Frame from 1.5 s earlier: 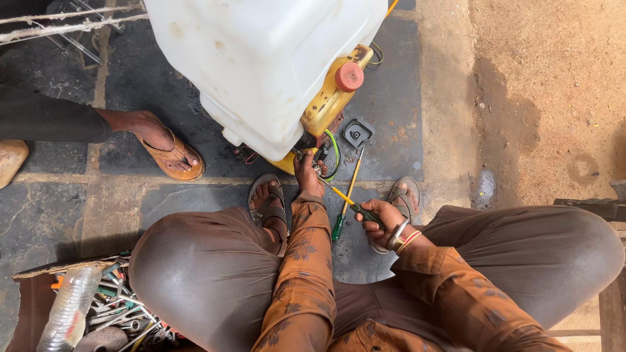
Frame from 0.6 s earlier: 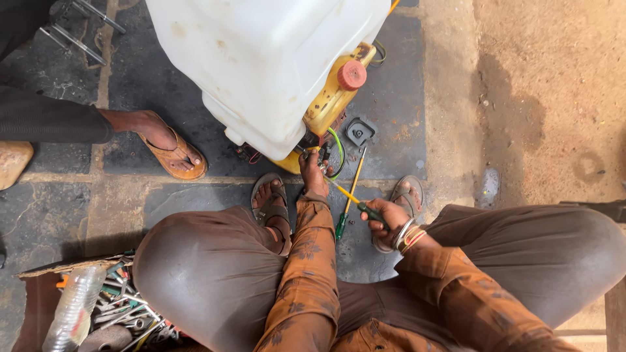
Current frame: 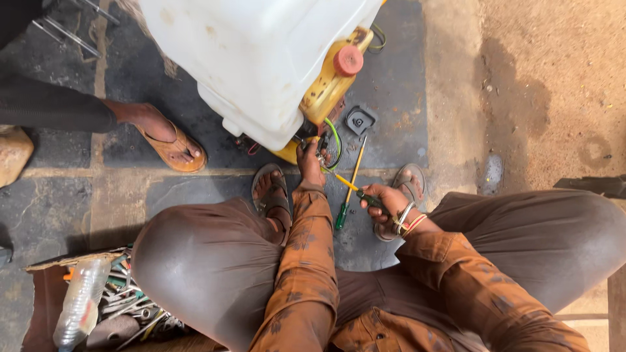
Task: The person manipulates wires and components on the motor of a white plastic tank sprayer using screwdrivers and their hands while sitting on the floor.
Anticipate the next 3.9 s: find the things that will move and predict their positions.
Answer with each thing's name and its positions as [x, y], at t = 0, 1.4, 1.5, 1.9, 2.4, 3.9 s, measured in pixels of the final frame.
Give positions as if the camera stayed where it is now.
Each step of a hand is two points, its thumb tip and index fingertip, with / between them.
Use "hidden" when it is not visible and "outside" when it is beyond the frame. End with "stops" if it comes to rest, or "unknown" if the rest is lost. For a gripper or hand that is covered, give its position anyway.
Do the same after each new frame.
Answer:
yellow screwdriver with dark green handle: [355, 190] [338, 191] stops
left hand: [313, 141]/[310, 141] [306, 140]/[297, 141] [307, 142]/[298, 142] [306, 139]/[298, 138] stops
right hand: [369, 193]/[362, 192] [344, 203]/[343, 193] [343, 203]/[341, 193] [351, 194]/[346, 192] [347, 200]/[345, 190] [353, 196]/[354, 193]

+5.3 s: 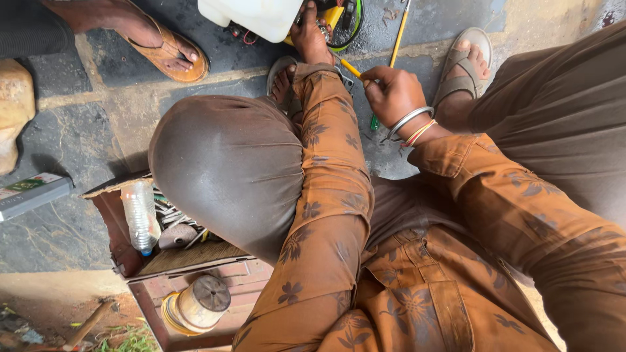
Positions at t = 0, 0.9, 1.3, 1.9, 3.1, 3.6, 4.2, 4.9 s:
small metal carburetor: [324, 28] [320, 23] [320, 20] [321, 19] [315, 16] [315, 23] [318, 21] [319, 27]
left hand: [309, 5]/[304, 10] [296, 4]/[305, 2] [298, 2]/[307, 3] outside/[308, 3] outside/[304, 6] [294, 1]/[304, 7] [296, 1]/[306, 5] [306, 3]/[306, 7]
right hand: [366, 82]/[362, 77] [374, 91]/[364, 86] [382, 91]/[378, 70] [383, 84]/[386, 75] [380, 77]/[381, 78] [377, 79]/[374, 72] [375, 84]/[370, 82] [370, 90]/[366, 85]

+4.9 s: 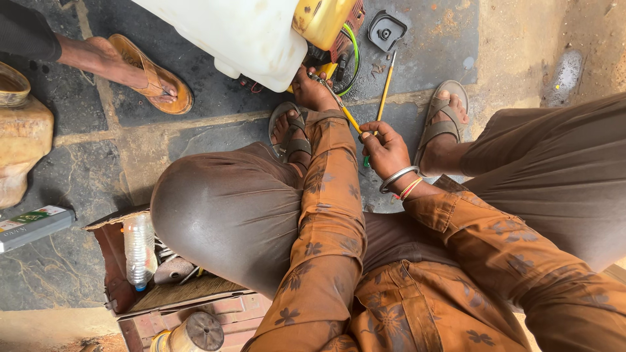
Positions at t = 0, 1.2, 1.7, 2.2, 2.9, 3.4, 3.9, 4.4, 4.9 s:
yellow screwdriver with dark green handle: [354, 123] [367, 113] [368, 113] [366, 117] [366, 116] [368, 116] [361, 111] stops
left hand: [307, 59]/[307, 62] [319, 62]/[313, 61] [320, 62]/[315, 62] [318, 61]/[314, 61] [319, 61]/[315, 60] [320, 57]/[314, 54] [321, 59]/[315, 57] [317, 55]/[313, 56] [320, 51]/[312, 53]
right hand: [363, 134]/[360, 129] [385, 119]/[379, 114] [386, 119]/[379, 119] [380, 123]/[375, 119] [378, 126]/[379, 121] [385, 123]/[378, 122] [373, 127]/[370, 115] [377, 127]/[379, 117] [375, 127]/[375, 114]

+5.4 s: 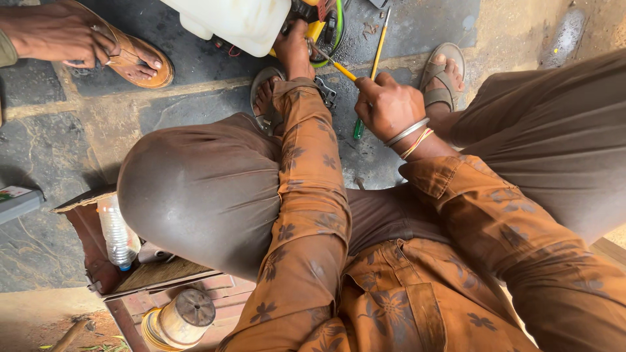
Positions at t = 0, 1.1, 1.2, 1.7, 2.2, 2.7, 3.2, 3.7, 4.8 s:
yellow screwdriver with dark green handle: [351, 76] [347, 81] [348, 82] [352, 88] [347, 94] [358, 83] [354, 86] [350, 80] [356, 76]
small metal carburetor: [310, 46] [300, 45] [300, 45] [299, 41] [301, 42] [300, 38] [303, 43] [299, 40] [305, 34]
left hand: [303, 23]/[293, 21] [300, 24]/[296, 29] [300, 24]/[295, 28] [289, 18]/[288, 22] [283, 22]/[283, 25] [285, 19]/[286, 20] [296, 17]/[291, 18] [291, 15]/[292, 21] [293, 11]/[294, 14]
right hand: [361, 98]/[359, 87] [358, 90]/[354, 82] [359, 88]/[353, 83] [362, 100]/[360, 91] [355, 107]/[353, 98] [371, 98]/[374, 86] [369, 90]/[363, 87] [363, 100]/[361, 87] [371, 91]/[375, 83]

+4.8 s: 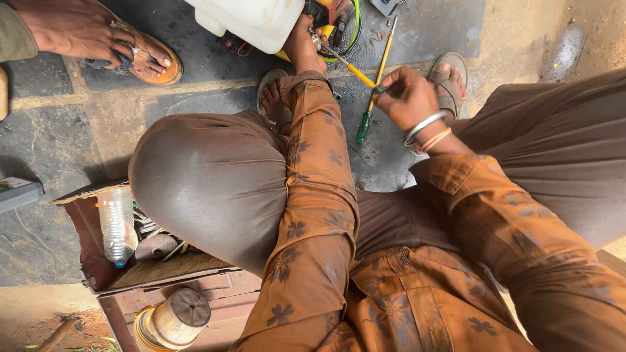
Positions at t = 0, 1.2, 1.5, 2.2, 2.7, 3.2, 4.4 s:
yellow screwdriver with dark green handle: [366, 79] [365, 82] [364, 80] [363, 80] [362, 85] [359, 94] [354, 86]
right hand: [380, 94]/[384, 86] [377, 100]/[379, 86] [371, 93]/[371, 86] [371, 89]/[370, 87] [371, 85]/[369, 86] [372, 102]/[368, 100] [362, 98]/[361, 92]

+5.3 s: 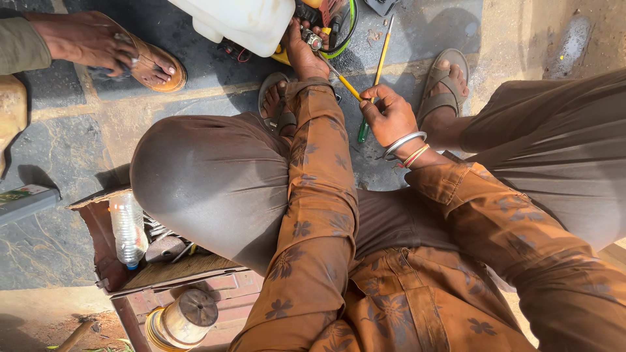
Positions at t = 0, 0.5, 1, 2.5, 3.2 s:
yellow screwdriver with dark green handle: [355, 93] [355, 83] [357, 90] [361, 70] [378, 98]
left hand: [292, 21]/[295, 19] [293, 21]/[297, 19] [292, 22]/[301, 23] [310, 21]/[303, 19] [321, 28]/[304, 31]
right hand: [363, 105]/[365, 100] [364, 99]/[364, 92] [365, 97]/[363, 94] [372, 91]/[369, 81] [377, 109]/[379, 112]

